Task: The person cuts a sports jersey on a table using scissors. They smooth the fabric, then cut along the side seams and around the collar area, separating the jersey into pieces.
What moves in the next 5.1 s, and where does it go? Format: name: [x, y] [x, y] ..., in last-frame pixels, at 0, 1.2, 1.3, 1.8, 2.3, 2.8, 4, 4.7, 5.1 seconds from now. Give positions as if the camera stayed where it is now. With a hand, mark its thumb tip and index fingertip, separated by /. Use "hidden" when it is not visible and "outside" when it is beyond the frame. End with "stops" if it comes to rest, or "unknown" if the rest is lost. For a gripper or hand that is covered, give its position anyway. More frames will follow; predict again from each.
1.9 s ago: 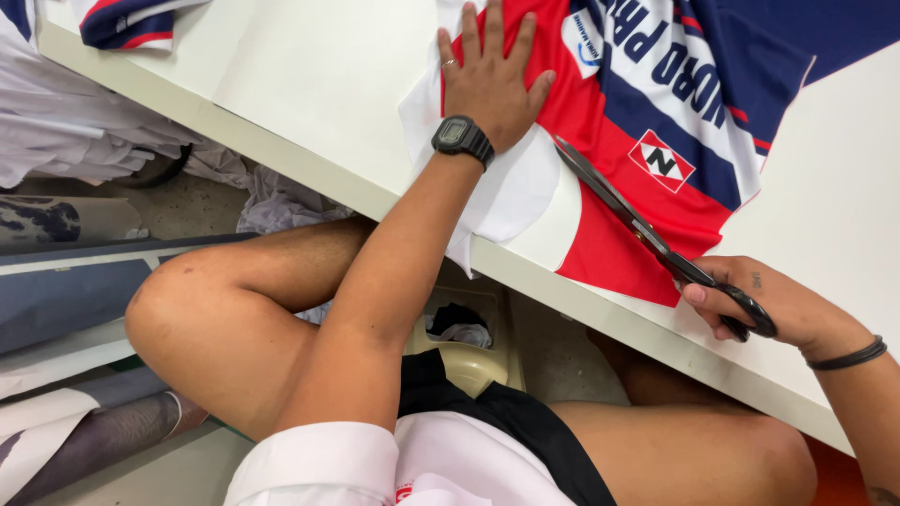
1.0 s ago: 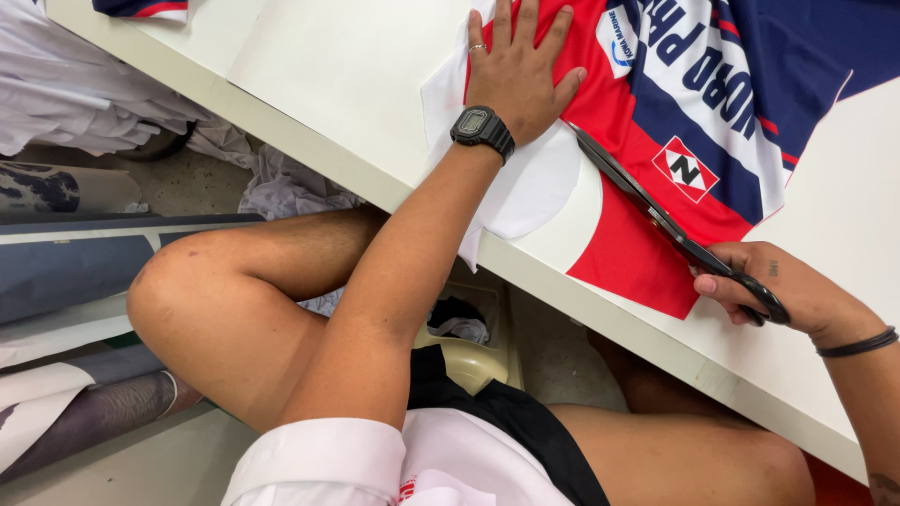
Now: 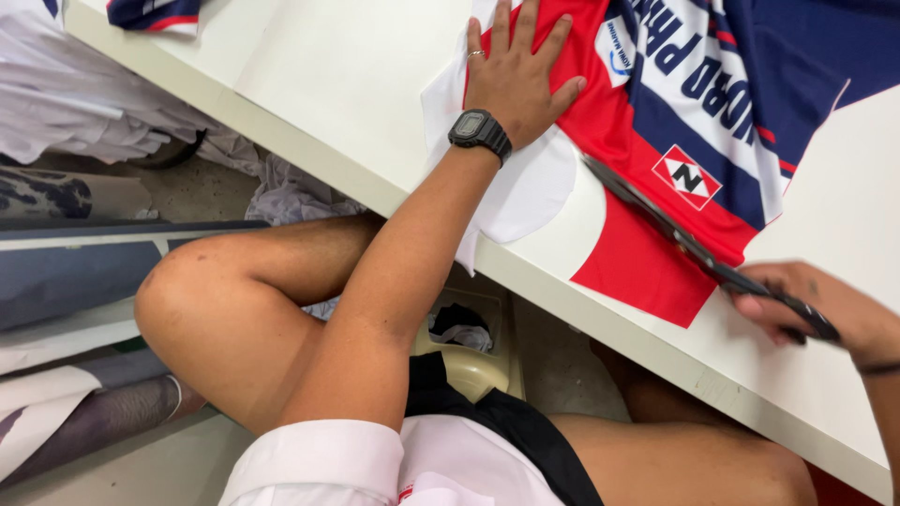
large black-handled scissors: [699, 254] [664, 340] [624, 362] [611, 388] [617, 351] [596, 339] [600, 327] [613, 312] [630, 300]
left hand: [580, 82]/[565, 14] [515, 231]/[504, 158] [521, 231]/[505, 152] [541, 212]/[536, 114] [517, 247]/[521, 126] [517, 245]/[516, 123] [513, 246]/[512, 124] stops
right hand: [719, 306]/[744, 313] [641, 421]/[651, 399] [623, 449]/[622, 426] [612, 463]/[618, 451] [625, 425]/[623, 422] [601, 395]/[596, 401] [608, 381]/[609, 402] [617, 360]/[636, 385] [636, 352]/[667, 377]

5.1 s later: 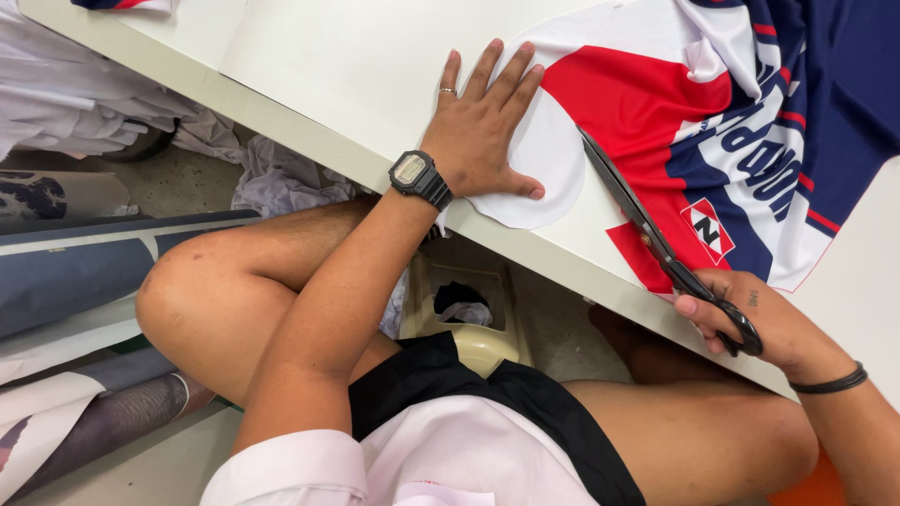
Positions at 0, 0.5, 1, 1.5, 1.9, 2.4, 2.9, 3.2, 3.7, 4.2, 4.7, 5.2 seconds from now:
large black-handled scissors: [661, 247] [663, 221] [663, 213] [663, 195] [662, 185] [666, 181] [657, 163] [657, 160] [652, 155] [642, 156] [640, 160] [625, 154]
left hand: [538, 200]/[537, 68] [536, 198]/[534, 66] [536, 198]/[532, 66] [533, 196]/[531, 61] [532, 196]/[531, 60] [536, 163]/[522, 41] [526, 163]/[508, 47] [526, 162]/[508, 45] [524, 164]/[506, 45] [525, 165]/[507, 34] [525, 165]/[499, 25] [519, 158]/[472, 21]
right hand: [671, 297]/[698, 320] [678, 266]/[706, 289] [674, 262]/[708, 280] [682, 235]/[716, 257] [681, 227]/[714, 248] [690, 217]/[712, 237] [679, 203]/[709, 225] [678, 203]/[709, 216] [677, 191]/[708, 212] [665, 193]/[695, 214] [680, 193]/[682, 217] [657, 189]/[672, 216]

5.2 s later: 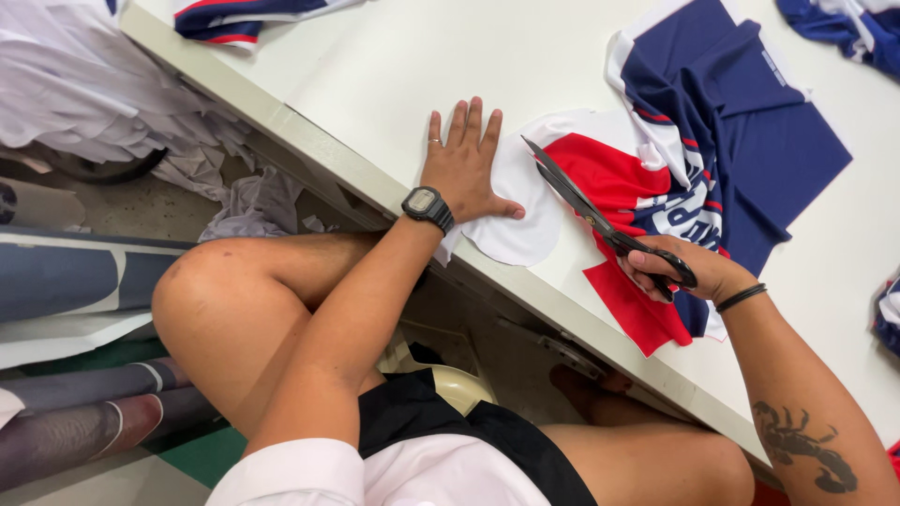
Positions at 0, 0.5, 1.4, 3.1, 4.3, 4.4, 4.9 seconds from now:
large black-handled scissors: [602, 225] [588, 215] [643, 235] [781, 238] [587, 348] [585, 344] [585, 338]
red, white and navy jersey panel: [689, 190] [689, 190] [689, 190] [747, 150] [669, 147] stops
white fabric scrap: [523, 190] [523, 190] [202, 327] hidden hidden hidden hidden
left hand: [520, 218]/[493, 111] [523, 218]/[483, 114] [298, 330]/[292, 313] [581, 138]/[596, 112] [508, 304]/[508, 279] stops
right hand: [628, 253]/[636, 277] [604, 247]/[631, 268] [634, 291]/[665, 284] [718, 298]/[759, 296] [614, 394]/[612, 406] [614, 392]/[614, 405] [604, 385]/[621, 403]

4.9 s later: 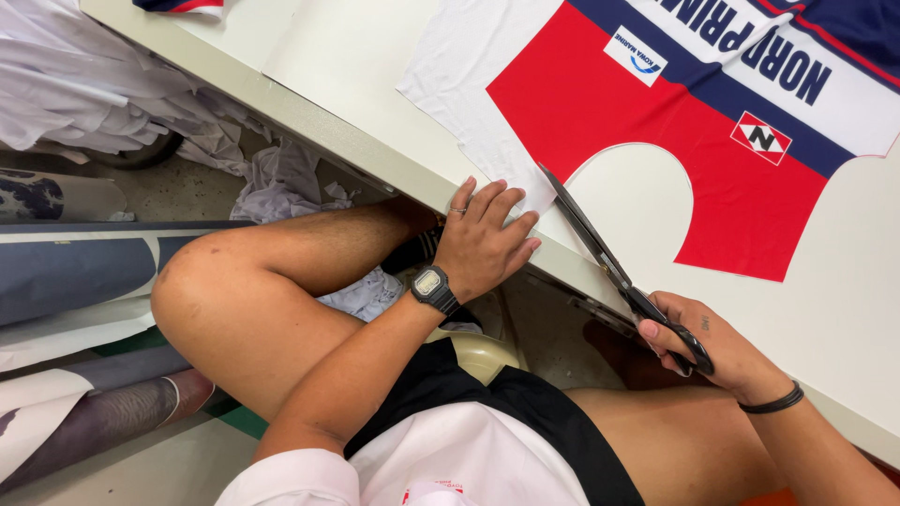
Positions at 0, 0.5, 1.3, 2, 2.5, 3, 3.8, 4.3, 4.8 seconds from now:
large black-handled scissors: [617, 273] [615, 273] [594, 243] [596, 241] [579, 215] [578, 212] [565, 194] [551, 175] [548, 175]
left hand: [533, 241]/[530, 215] [533, 238]/[529, 212] [532, 235]/[528, 209] [510, 177]/[488, 141] [494, 173]/[462, 127] [495, 171]/[462, 126] stops
right hand: [638, 320]/[656, 337] [628, 318]/[653, 339] [603, 288]/[621, 310] [608, 283]/[627, 306] [594, 253]/[605, 276] [587, 252]/[606, 274] [587, 231]/[599, 261] [570, 208]/[587, 238] [563, 210]/[581, 234]

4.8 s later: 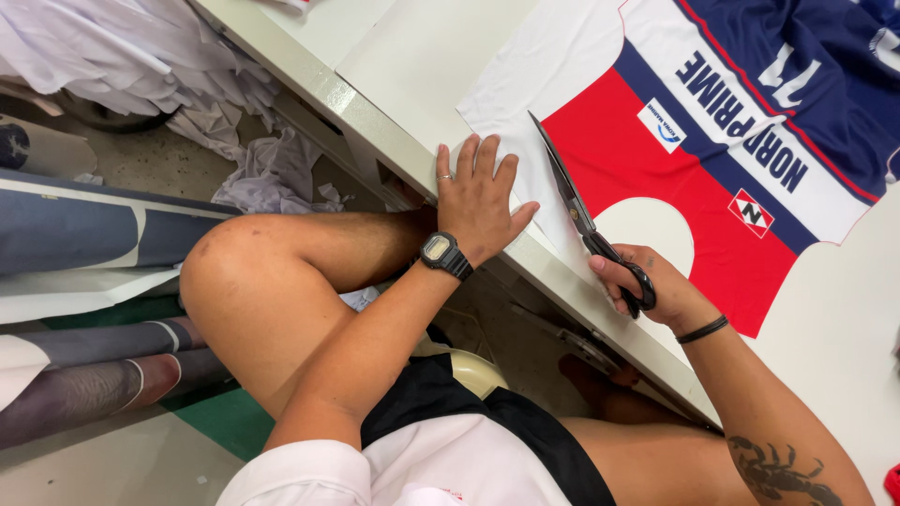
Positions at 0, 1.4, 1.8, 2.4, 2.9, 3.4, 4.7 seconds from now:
large black-handled scissors: [582, 222] [733, 367] [582, 476] [586, 415] [583, 417] [585, 412] [587, 394]
red, white and navy jersey panel: [737, 121] [780, 247] [711, 263] stops
left hand: [533, 206]/[511, 158] [610, 265]/[625, 233] [572, 329]/[592, 268] [572, 318]/[577, 258] [571, 317]/[574, 256] stops
right hand: [594, 257]/[602, 281] [690, 431]/[694, 431] outside [591, 476]/[566, 479] [584, 470]/[562, 485] [593, 471]/[558, 475] [587, 441]/[560, 453]

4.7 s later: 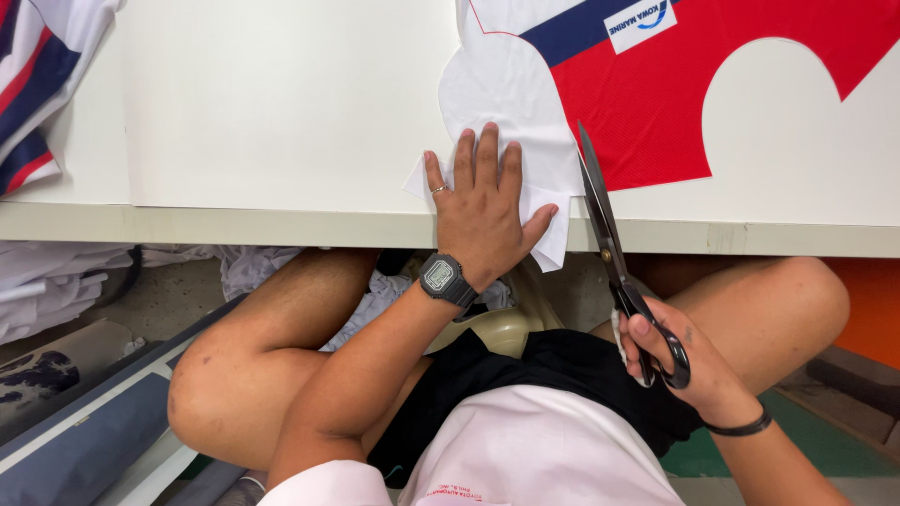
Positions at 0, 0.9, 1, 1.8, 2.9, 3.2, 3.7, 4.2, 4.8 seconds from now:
large black-handled scissors: [617, 266] [613, 246] [613, 247] [608, 202] [617, 168] [620, 157] [639, 139] [653, 126] [653, 106]
left hand: [550, 210]/[511, 147] [549, 208]/[511, 145] [549, 208]/[510, 145] [549, 208]/[510, 142] [546, 204]/[506, 141] [546, 203]/[505, 139] [549, 202]/[507, 137] [548, 118]/[494, 62] [534, 98]/[479, 26]
right hand: [633, 317]/[619, 335] [618, 291]/[628, 318] [618, 292]/[629, 318] [630, 244]/[622, 271] [638, 205]/[645, 237] [639, 199]/[657, 228] [658, 189]/[686, 207] [675, 171]/[711, 187] [678, 148]/[724, 162]

